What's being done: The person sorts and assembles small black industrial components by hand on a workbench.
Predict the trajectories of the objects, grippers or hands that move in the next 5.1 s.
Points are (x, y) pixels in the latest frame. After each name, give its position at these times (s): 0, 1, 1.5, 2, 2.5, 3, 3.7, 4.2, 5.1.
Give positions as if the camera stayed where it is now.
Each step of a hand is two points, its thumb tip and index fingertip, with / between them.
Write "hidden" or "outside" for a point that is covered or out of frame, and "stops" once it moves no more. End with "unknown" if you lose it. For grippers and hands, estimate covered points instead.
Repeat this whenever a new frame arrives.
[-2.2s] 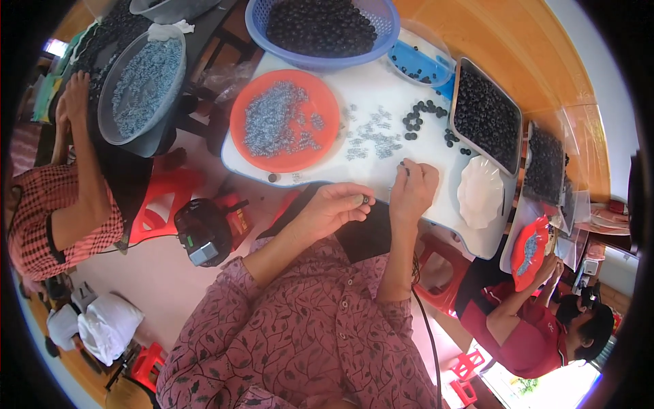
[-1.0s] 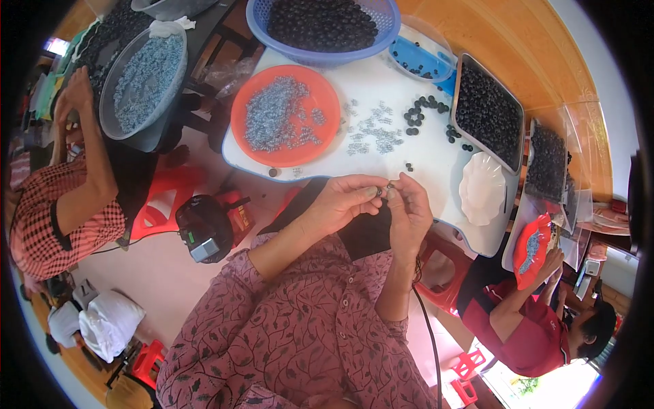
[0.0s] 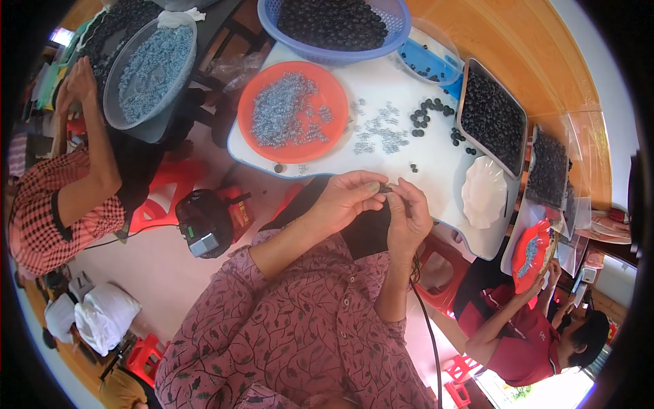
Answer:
black round plastic housing: (383, 188) (382, 191) (380, 191) (384, 196) (381, 196) (375, 193) (367, 189) hidden hidden
left hand: (371, 184)/(384, 178) (372, 185)/(385, 182) (373, 188)/(383, 185) (376, 191)/(387, 187) (374, 191)/(384, 187) (372, 193)/(379, 187) (363, 184)/(375, 181) (372, 194)/(377, 189) (383, 216)/(389, 208)
right hand: (391, 193)/(401, 181) (390, 194)/(398, 186) (385, 197)/(393, 187) (386, 200)/(392, 194) (384, 199)/(391, 194) (373, 201)/(380, 195) (387, 202)/(389, 197) (383, 204)/(386, 195) (390, 218)/(393, 213)

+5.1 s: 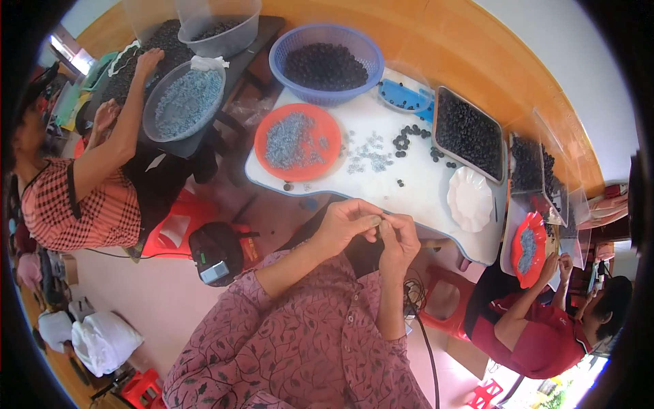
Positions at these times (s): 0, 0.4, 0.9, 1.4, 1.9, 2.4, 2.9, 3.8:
black round plastic housing: (399, 154) (399, 154) (399, 154) (399, 154) (398, 158) (398, 162) (380, 186) (381, 196)
left hand: (375, 219)/(381, 213) (357, 158)/(359, 161) (335, 87)/(338, 90) (373, 191)/(374, 188) (401, 162)/(394, 157) (400, 167)/(398, 159) (372, 184)/(384, 180) (373, 191)/(383, 191)
right hand: (383, 223)/(385, 218) (386, 218)/(386, 217) (393, 215)/(396, 214) (389, 205)/(391, 199) (389, 206)/(391, 202) (390, 206)/(393, 202) (397, 204)/(399, 199) (388, 204)/(390, 198)

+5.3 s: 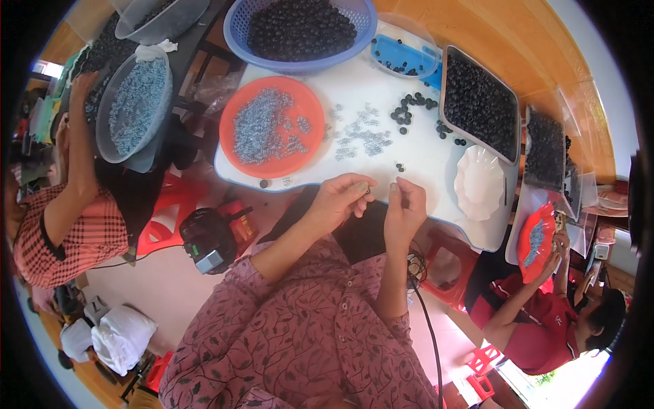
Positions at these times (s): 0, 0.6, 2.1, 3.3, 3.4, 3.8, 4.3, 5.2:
small black cap: (402, 170) (401, 177) (380, 193) (375, 196) (375, 196) hidden hidden hidden
right hand: (393, 187)/(398, 181) (401, 180)/(405, 174) (381, 198)/(384, 191) (378, 201)/(382, 194) (378, 201)/(382, 194) (379, 201)/(382, 196) (373, 201)/(376, 196) (373, 203)/(379, 188)

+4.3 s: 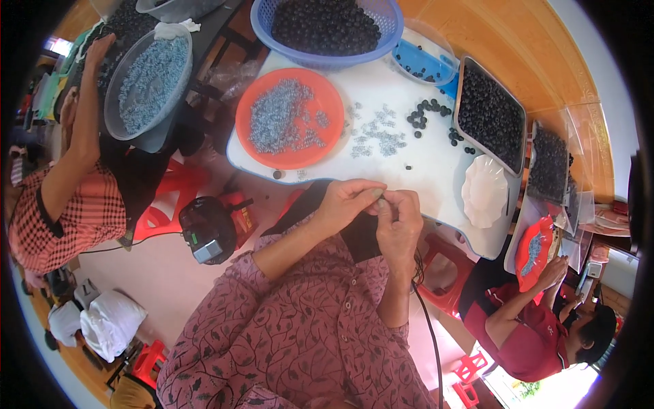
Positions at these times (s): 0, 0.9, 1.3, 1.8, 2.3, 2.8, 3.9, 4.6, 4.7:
black round plastic housing: (418, 134) (418, 134) (418, 134) (418, 134) (418, 134) hidden (387, 176) (372, 183) (369, 183)
small black cap: (409, 167) (409, 167) (409, 167) (409, 167) (409, 167) (409, 167) (403, 184) (389, 178) (387, 177)
left hand: (376, 193)/(384, 187) (369, 190)/(378, 185) (367, 178)/(374, 179) (351, 73)/(358, 79) (400, 114)/(398, 109) (419, 139)/(415, 132) (381, 174)/(390, 168) (367, 180)/(376, 176) (364, 179)/(373, 176)
right hand: (385, 200)/(388, 195) (384, 202)/(392, 188) (403, 188)/(409, 178) (409, 173)/(412, 167) (409, 175)/(416, 167) (410, 177)/(415, 166) (402, 190)/(408, 181) (390, 184)/(392, 177) (386, 182)/(386, 175)

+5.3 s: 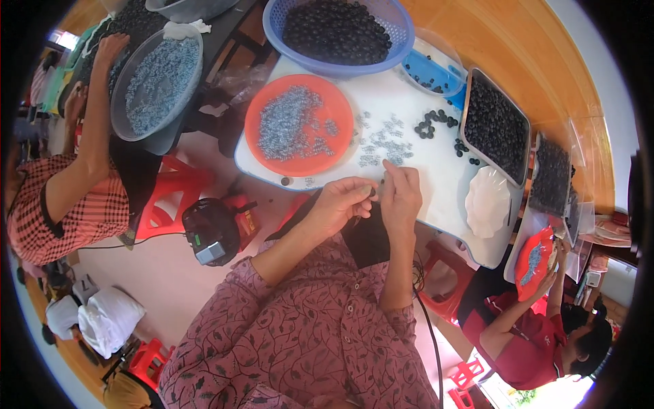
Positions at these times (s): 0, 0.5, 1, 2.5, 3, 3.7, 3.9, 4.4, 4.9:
small black cap: (382, 181) (382, 181) (382, 181) (382, 181) (386, 187) (391, 196) stops
right hand: (390, 177)/(388, 164) (388, 167)/(387, 158) (383, 194)/(384, 184) (399, 190)/(400, 183) (392, 188)/(394, 179) (390, 201)/(393, 193) stops

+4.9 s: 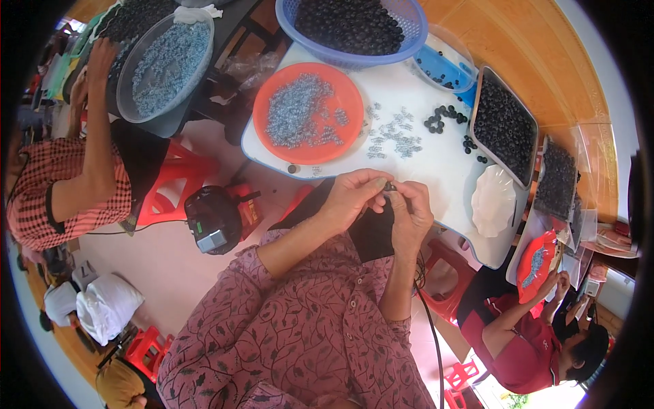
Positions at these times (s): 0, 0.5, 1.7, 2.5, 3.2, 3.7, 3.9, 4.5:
left hand: (381, 181)/(391, 179) (379, 181)/(388, 177) (374, 184)/(385, 180) (381, 176)/(396, 173) (374, 132)/(380, 135) (362, 20)/(356, 24) (348, 40)/(342, 39) (366, 173)/(362, 165)
right hand: (392, 192)/(396, 185) (391, 192)/(394, 185) (395, 198)/(397, 189) outside (328, 298)/(322, 286) (364, 207)/(364, 197) (366, 204)/(366, 195) (370, 200)/(370, 192)

